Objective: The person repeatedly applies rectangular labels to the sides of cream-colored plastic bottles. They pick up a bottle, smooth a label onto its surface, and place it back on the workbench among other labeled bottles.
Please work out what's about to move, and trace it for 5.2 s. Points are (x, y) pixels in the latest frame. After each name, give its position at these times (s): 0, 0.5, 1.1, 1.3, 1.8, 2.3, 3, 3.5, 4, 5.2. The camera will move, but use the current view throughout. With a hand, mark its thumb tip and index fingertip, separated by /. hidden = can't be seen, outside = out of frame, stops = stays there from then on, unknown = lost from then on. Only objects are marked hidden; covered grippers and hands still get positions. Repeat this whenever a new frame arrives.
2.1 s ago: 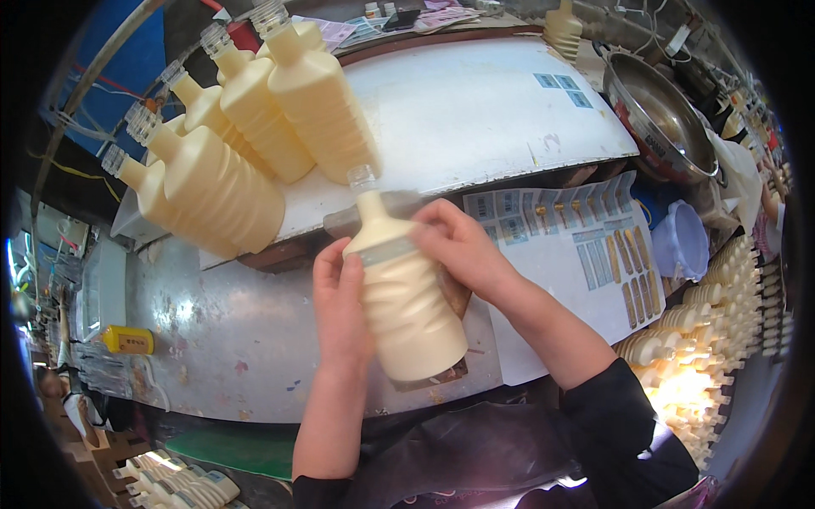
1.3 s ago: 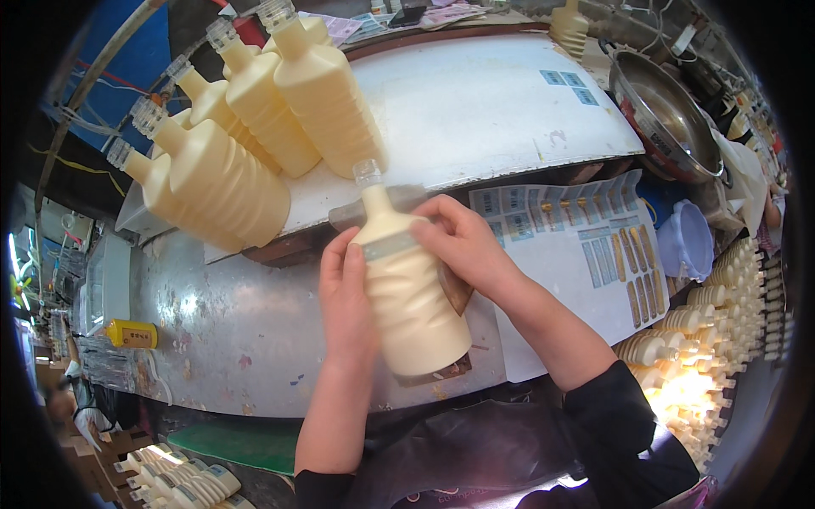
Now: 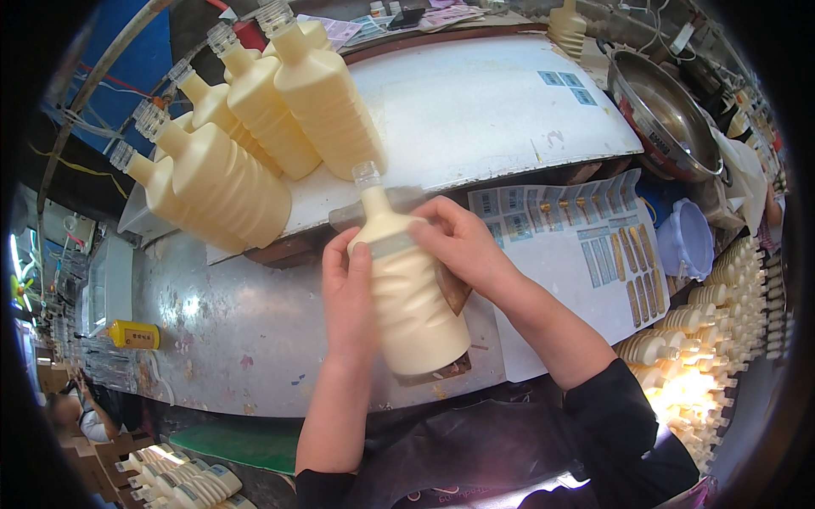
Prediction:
brown flat scraper: (455, 290) (458, 289) (471, 289) (479, 295) (481, 310) (484, 314) (475, 328) (460, 288) hidden (429, 220)
left hand: (354, 243)/(361, 233) (357, 243)/(360, 232) (324, 250)/(362, 230) (342, 256)/(367, 234) (364, 268)/(366, 240) (341, 273)/(364, 244) (330, 277)/(344, 247) (339, 244)/(358, 232) (352, 243)/(351, 231) (352, 251)/(344, 230)
right hand: (411, 227)/(412, 225) (412, 226)/(413, 221) (436, 219)/(419, 217) (444, 223)/(424, 221) (440, 247)/(430, 228) (442, 251)/(432, 231) (446, 258)/(421, 232) (415, 222)/(419, 222) (398, 231)/(420, 220) (439, 230)/(442, 204)

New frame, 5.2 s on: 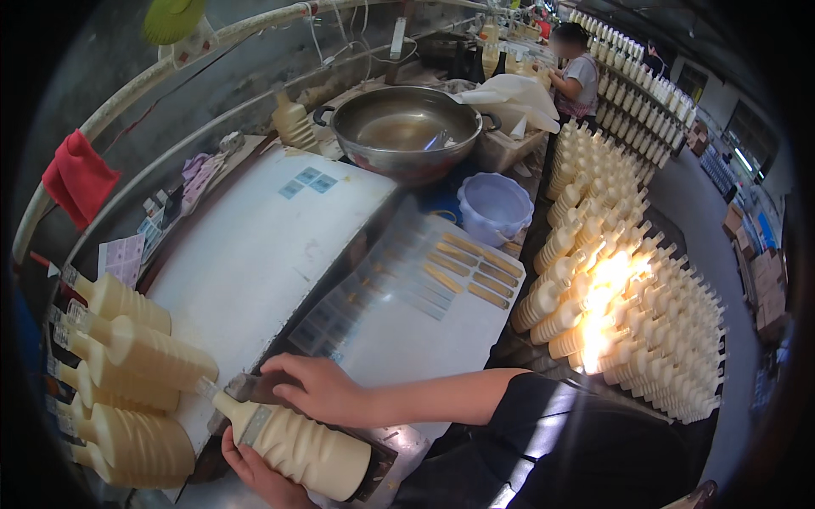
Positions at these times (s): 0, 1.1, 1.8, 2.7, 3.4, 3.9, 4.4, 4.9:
brown flat scraper: (267, 387) (239, 375) (265, 354) hidden (328, 400) (325, 409) (338, 406) (337, 414)
left hand: (243, 439)/(230, 426) (304, 448)/(239, 434) (311, 450)/(249, 437) (315, 434)/(256, 435) (240, 433)/(243, 415) (238, 438)/(246, 417) (245, 454)/(238, 435) (314, 442)/(245, 433)
right hand: (278, 389)/(267, 369) (251, 378)/(237, 347) (269, 352)/(254, 321) (281, 445)/(249, 449) (271, 382)/(270, 378) (263, 396)/(258, 393) (277, 387)/(271, 382) (271, 405)/(271, 393)

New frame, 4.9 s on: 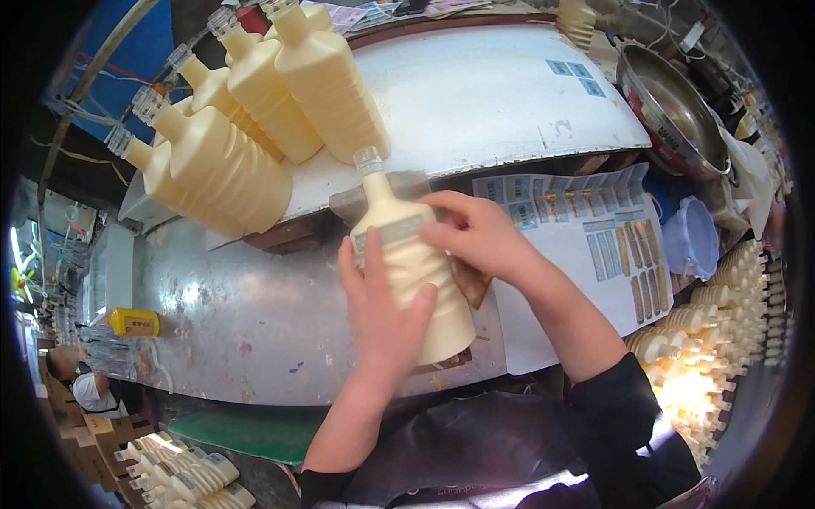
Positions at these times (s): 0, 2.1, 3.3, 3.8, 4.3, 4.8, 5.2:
cream ribbed bottle: (407, 270) (414, 264) (421, 297) (406, 272) (406, 275) (411, 266) (412, 263)
brown flat scraper: (472, 282) (402, 193) hidden (453, 147) (590, 141) (590, 189) (506, 348)
blue barcode label: (592, 88) (592, 88) (592, 88) (592, 88) (584, 92) (580, 140) (458, 292)
left hand: (427, 291)/(368, 231) (445, 289)/(367, 231) (423, 282)/(363, 240) (404, 297)/(348, 240) (406, 305)/(345, 250) (400, 314)/(356, 271) (415, 344)/(376, 299)
right hand: (423, 225)/(424, 215) (405, 173)/(403, 154) (353, 208)/(347, 188) (481, 145)/(477, 123) (590, 108)/(589, 107) (585, 161)/(584, 146) (485, 297)/(477, 290)

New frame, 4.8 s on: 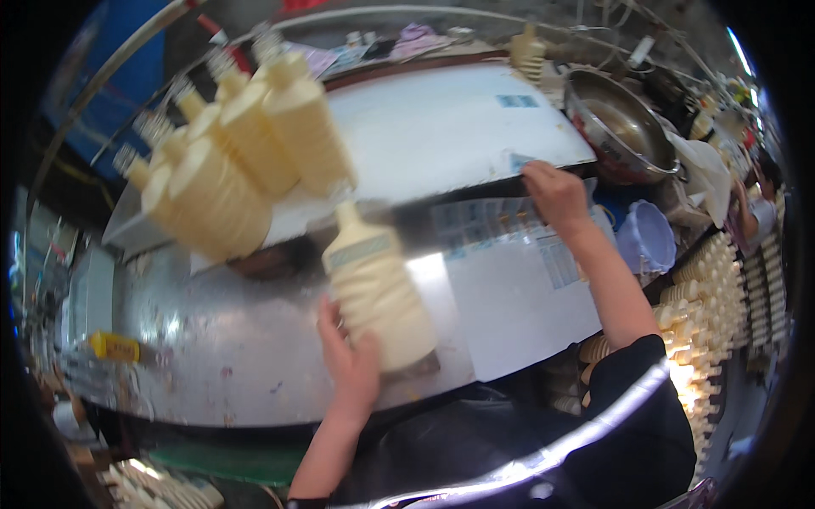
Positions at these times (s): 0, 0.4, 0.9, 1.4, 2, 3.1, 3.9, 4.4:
brown flat scraper: (535, 206) (468, 351) (457, 363) (448, 374) stops
blue barcode label: (521, 163) (416, 302) (391, 339) stops
left hand: (369, 331)/(327, 295) (384, 358)/(346, 319) (378, 332)/(342, 307) (387, 342)/(343, 314) stops
right hand: (528, 182)/(526, 168) (443, 307)/(434, 301) (425, 366)/(410, 352) (408, 336)/(424, 299) (407, 341)/(423, 301) stops

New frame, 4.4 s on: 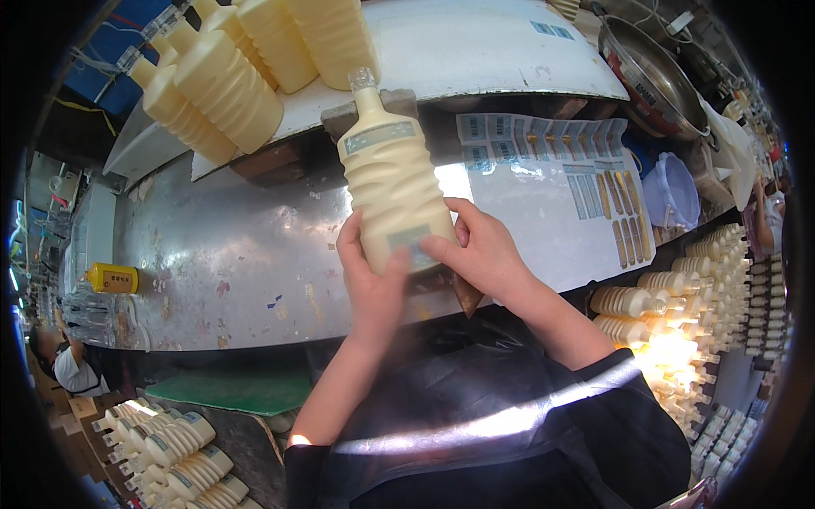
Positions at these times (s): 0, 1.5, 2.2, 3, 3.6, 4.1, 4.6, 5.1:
brown flat scraper: (467, 293) (426, 226) (425, 244) (411, 247) (420, 267) (443, 244) (441, 231) (397, 165)
blue barcode label: (411, 246) (414, 246) (410, 237) (415, 240) (418, 242) (414, 255) (416, 254) (421, 266)
left hand: (406, 249)/(357, 212) (372, 233)/(355, 207) (355, 237)/(357, 216) (370, 238)/(359, 212) (367, 229)/(354, 207) (384, 229)/(350, 208) (362, 213)/(334, 185) (327, 127)/(356, 121)
right hand: (424, 244)/(440, 209) (442, 254)/(432, 230) (426, 242)/(432, 217) (429, 281)/(411, 265) (444, 283)/(430, 273) (446, 236)/(452, 215) (448, 228)/(452, 204) (413, 146)/(415, 124)

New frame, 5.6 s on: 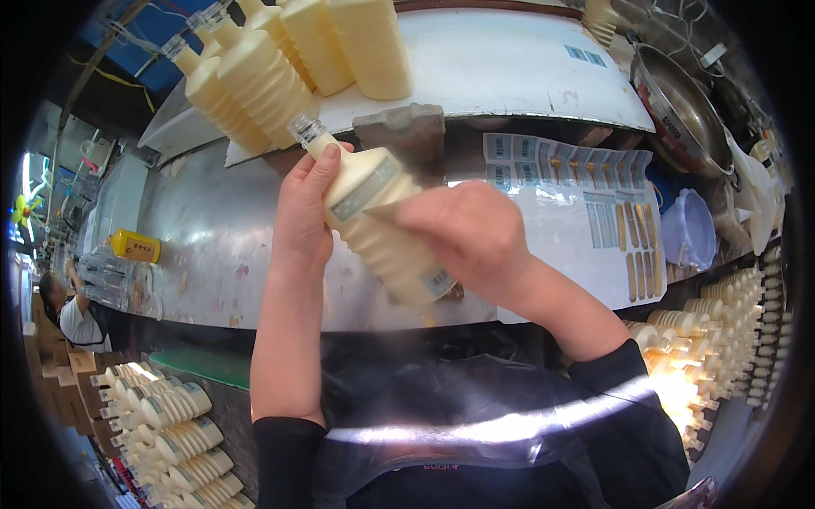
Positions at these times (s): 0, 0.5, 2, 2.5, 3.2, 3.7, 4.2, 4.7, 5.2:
cream ribbed bottle: (379, 219) (370, 258) (201, 451) (205, 431) (184, 434) hidden hidden hidden hidden
cream ribbed bottle: (371, 41) (371, 41) (371, 41) (371, 41) (371, 41) (369, 33) (390, 164) (408, 198) (401, 211)
brown flat scraper: (390, 215) (425, 265) (394, 207) (403, 217) (436, 243) (452, 244) (480, 265) (470, 274) (688, 139)
left hand: (330, 144)/(348, 146) (311, 204)/(314, 197) (172, 439)/(178, 452) (183, 421)/(183, 433) (260, 185)/(193, 161) outside (385, 54)/(354, 54) (408, 208)/(373, 168) (395, 220)/(362, 178)
right hand: (424, 217)/(412, 204) (435, 269)/(422, 254) (386, 190)/(375, 178) (398, 201)/(390, 190) (448, 234)/(429, 204) (462, 237)/(447, 208) (443, 219)/(452, 162) (443, 218)/(450, 188) (687, 112)/(690, 113)

